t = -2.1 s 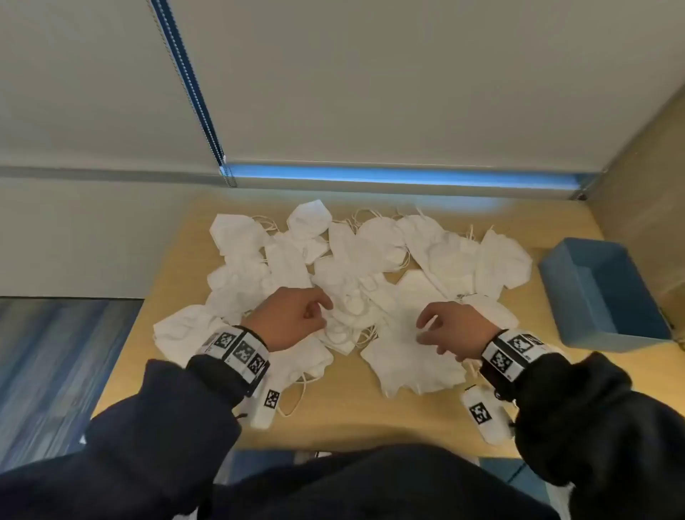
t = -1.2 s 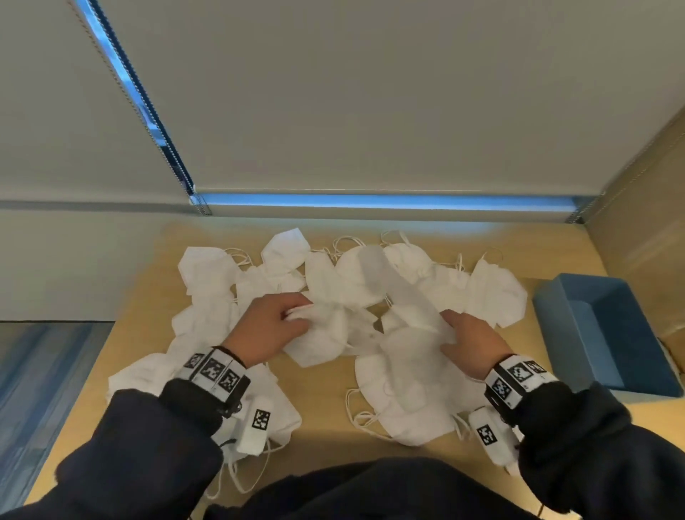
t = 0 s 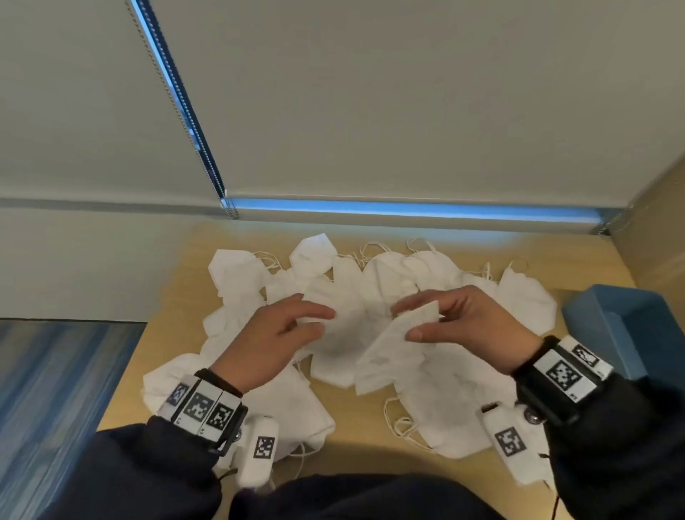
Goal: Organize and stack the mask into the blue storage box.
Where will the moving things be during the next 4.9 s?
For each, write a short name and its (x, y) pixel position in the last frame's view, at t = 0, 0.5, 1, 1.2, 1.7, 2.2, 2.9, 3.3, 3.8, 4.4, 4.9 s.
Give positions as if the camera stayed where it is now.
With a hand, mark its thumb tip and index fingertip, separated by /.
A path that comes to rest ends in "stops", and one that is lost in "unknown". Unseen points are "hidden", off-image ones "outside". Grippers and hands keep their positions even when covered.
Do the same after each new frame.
bunch of white folded masks: (337, 319) (352, 346) (365, 339) (367, 339) (363, 336) (347, 339) (430, 349) (501, 355) (409, 364) (394, 435) (394, 435)
left hand: (324, 325)/(337, 317) (339, 331)/(330, 266) (320, 334)/(328, 318) (338, 322)/(345, 308) (348, 320)/(353, 295) (329, 329)/(330, 312) (385, 326)/(393, 309) (454, 331)/(460, 316) (375, 344)/(372, 330) (387, 378)/(383, 362) (415, 367)/(425, 325)
right hand: (411, 336)/(404, 327) (372, 356)/(362, 331) (403, 335)/(393, 330) (399, 332)/(386, 330) (384, 371)/(383, 373) (378, 342)/(402, 346) (520, 345)/(526, 354) (550, 353)/(543, 347) (474, 427)/(452, 371) (460, 372)/(471, 338) (493, 329)/(495, 328)

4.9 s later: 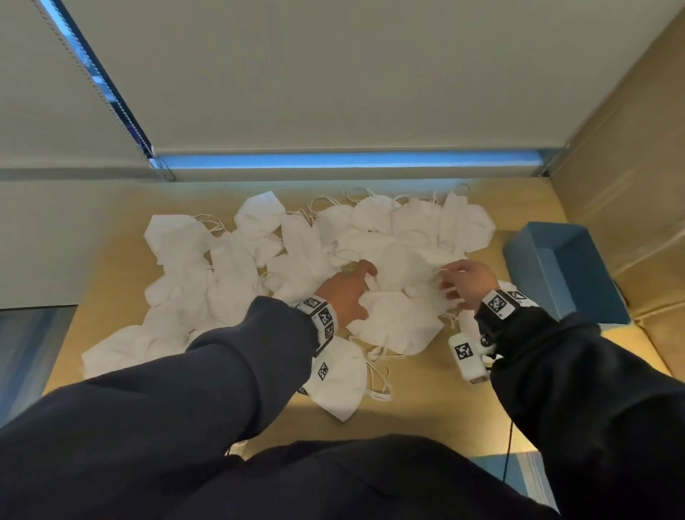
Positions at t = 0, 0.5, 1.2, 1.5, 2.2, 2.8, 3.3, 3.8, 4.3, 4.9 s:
bunch of white folded masks: (339, 378) (339, 378) (339, 378) (339, 378) (339, 378) (339, 378) (346, 380) (379, 314) (384, 330) (408, 324)
bunch of white folded masks: (394, 319) (302, 274) (399, 286) (360, 285) (357, 322) (333, 376) hidden hidden hidden hidden
left hand: (366, 315)/(375, 275) (297, 278)/(292, 254) (383, 279)/(383, 244) (341, 295)/(336, 257) (337, 336)/(332, 277) (311, 364)/(337, 338) (344, 367)/(341, 335) (359, 327)/(357, 302) (367, 323)/(361, 299) (386, 320)/(389, 304)
right hand: (438, 273)/(441, 272) (419, 338)/(427, 295) (419, 243)/(407, 265) (384, 317)/(384, 313) (377, 298)/(412, 314) (382, 369)/(379, 356) (380, 323)/(385, 324) (375, 325)/(368, 302) (377, 303)/(374, 306) (427, 264)/(423, 269)

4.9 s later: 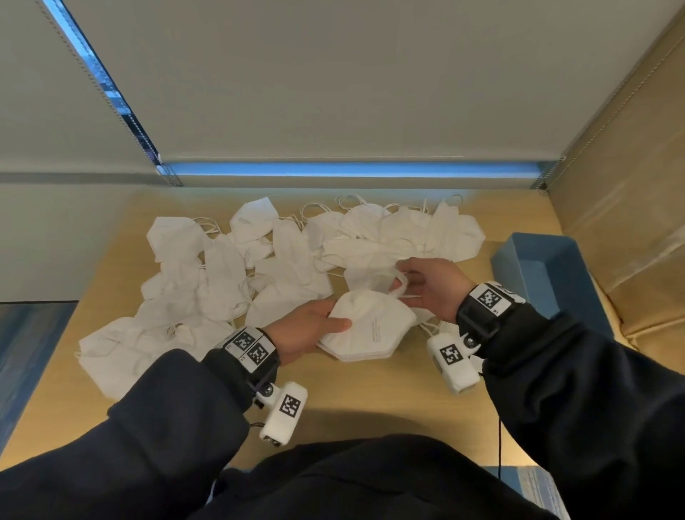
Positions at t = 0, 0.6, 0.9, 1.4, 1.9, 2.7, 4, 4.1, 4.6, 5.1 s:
blue storage box: (548, 279) (543, 287) (507, 244) (364, 354) (409, 373) stops
bunch of white folded masks: (367, 325) (399, 277) (381, 244) (349, 284) (366, 335) (345, 342) (383, 353) stops
bunch of white folded masks: hidden hidden hidden hidden hidden hidden (475, 253) (453, 243) (368, 237) (390, 214)
white folded mask: (463, 236) (463, 236) (463, 236) (463, 236) (463, 236) (463, 236) hidden hidden (462, 238) (487, 228)
left hand: (354, 322)/(361, 307) (371, 280)/(373, 268) (345, 248)/(346, 232) (316, 270)/(327, 255) (342, 328)/(356, 311) (323, 330)/(324, 305) (457, 282)/(449, 257) (442, 253)/(440, 234) (362, 242)/(358, 241) (384, 218)/(377, 214)
right hand: (398, 269)/(394, 273) (524, 303)/(591, 260) (506, 283)/(536, 223) (395, 391)/(365, 311) (377, 340)/(366, 273) (433, 285)/(431, 280) (486, 247)/(484, 231) (462, 234)/(458, 229) (468, 230)/(480, 226) (493, 223)/(492, 221)

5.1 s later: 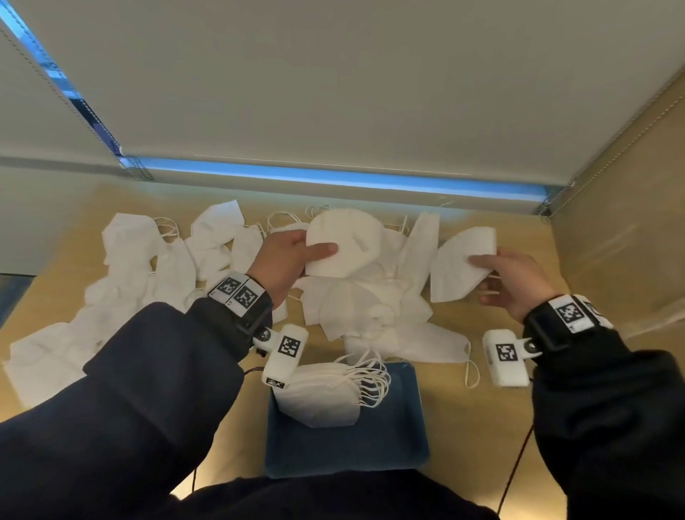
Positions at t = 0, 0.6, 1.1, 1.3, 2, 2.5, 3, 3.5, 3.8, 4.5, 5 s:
bunch of white folded masks: (344, 242) (316, 292) (219, 366) (228, 368) (318, 394) (300, 384) hidden hidden hidden hidden hidden
white folded mask: (462, 264) (328, 301) hidden hidden hidden hidden hidden hidden hidden hidden hidden
bunch of white folded masks: hidden hidden hidden hidden hidden hidden hidden (138, 341) (114, 272) (150, 373) (72, 303)
long white fish-shaped mask: hidden hidden hidden hidden hidden hidden hidden (170, 399) (188, 346) (213, 382) (213, 382)
left hand: (334, 247)/(331, 239) (292, 290)/(297, 272) (207, 357)/(217, 315) (210, 360)/(224, 347) (294, 426)/(303, 400) (259, 396)/(260, 372) (95, 407)/(107, 344) (113, 369)/(132, 336) (98, 287)/(107, 255) (132, 389)/(162, 336) (72, 284)/(71, 281)
right hand: (467, 260)/(468, 255) (353, 329)/(326, 273) (275, 298)/(273, 315) (289, 328)/(293, 329) (361, 384)/(363, 381) (356, 367)/(363, 355) (188, 345)/(188, 337) (149, 386)/(182, 342) (181, 347)/(196, 337) (226, 312)/(247, 301) (217, 322)/(245, 302)

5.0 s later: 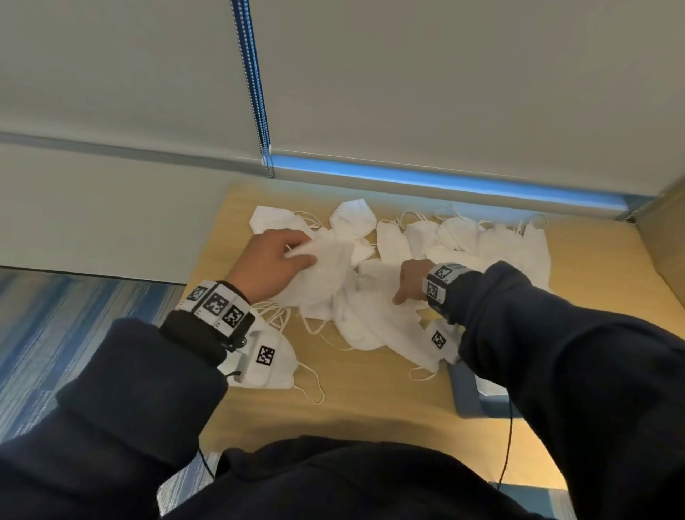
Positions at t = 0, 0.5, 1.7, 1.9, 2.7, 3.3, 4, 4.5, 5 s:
bunch of white folded masks: (316, 273) (311, 284) (574, 338) (594, 348) (455, 315) (401, 302) (440, 310) (558, 355) (543, 376)
left hand: (315, 257)/(317, 254) (293, 254)/(302, 239) (517, 285)/(523, 271) (545, 299)/(560, 289) (442, 297)/(448, 288) (376, 284)/(373, 272) (392, 283)/(403, 272) (513, 319)/(524, 297) (500, 361)/(499, 351)
right hand: (392, 302)/(406, 286) (393, 293)/(397, 288) (559, 309)/(580, 305) (573, 313)/(579, 312) (450, 313)/(444, 318) (451, 274)/(452, 295) (484, 294)/(512, 302) (560, 348)/(561, 344) (573, 372)/(576, 369)

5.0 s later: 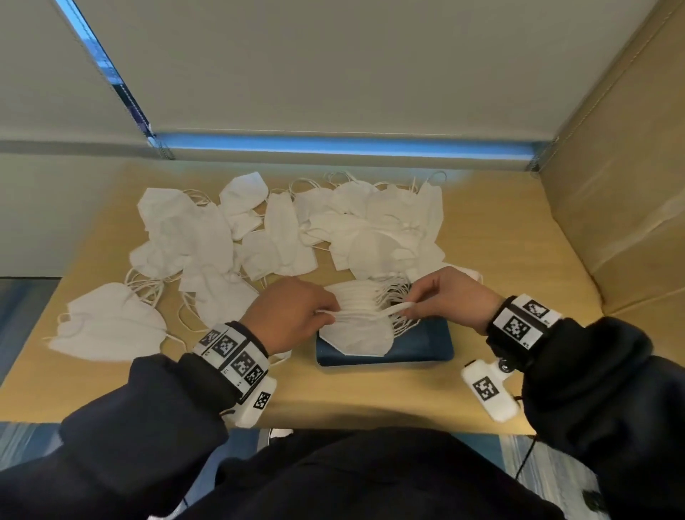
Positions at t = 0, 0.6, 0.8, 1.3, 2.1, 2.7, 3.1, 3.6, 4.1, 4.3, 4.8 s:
bunch of white folded masks: (356, 322) (341, 312) hidden hidden hidden hidden hidden hidden hidden hidden hidden
bunch of white folded masks: (109, 319) (109, 319) (109, 319) (90, 318) outside (37, 220) (43, 175) (138, 246) (216, 242) (250, 259) (311, 294)
long white fish-shaped mask: (272, 330) (272, 330) (272, 330) (272, 330) (273, 274) (246, 323) stops
white folded mask: hidden hidden hidden hidden hidden (231, 198) (206, 230) hidden hidden hidden hidden
left hand: (333, 313)/(339, 304) (250, 287)/(253, 281) (141, 300)/(145, 287) (107, 344)/(99, 292) (74, 205)/(75, 187) (106, 216)/(101, 194) (118, 193)/(110, 172) (182, 253)/(196, 211) (233, 227)/(251, 202) (264, 237)/(274, 216) (300, 285)/(299, 274)
right hand: (404, 317)/(404, 314) (337, 266)/(343, 263) (237, 272)/(240, 271) (229, 298)/(238, 269) (222, 244)/(236, 227) (228, 205)/(236, 193) (200, 247)/(211, 232) (211, 243)/(210, 236) (291, 250)/(289, 248) (313, 277)/(313, 252) (390, 264)/(404, 273)

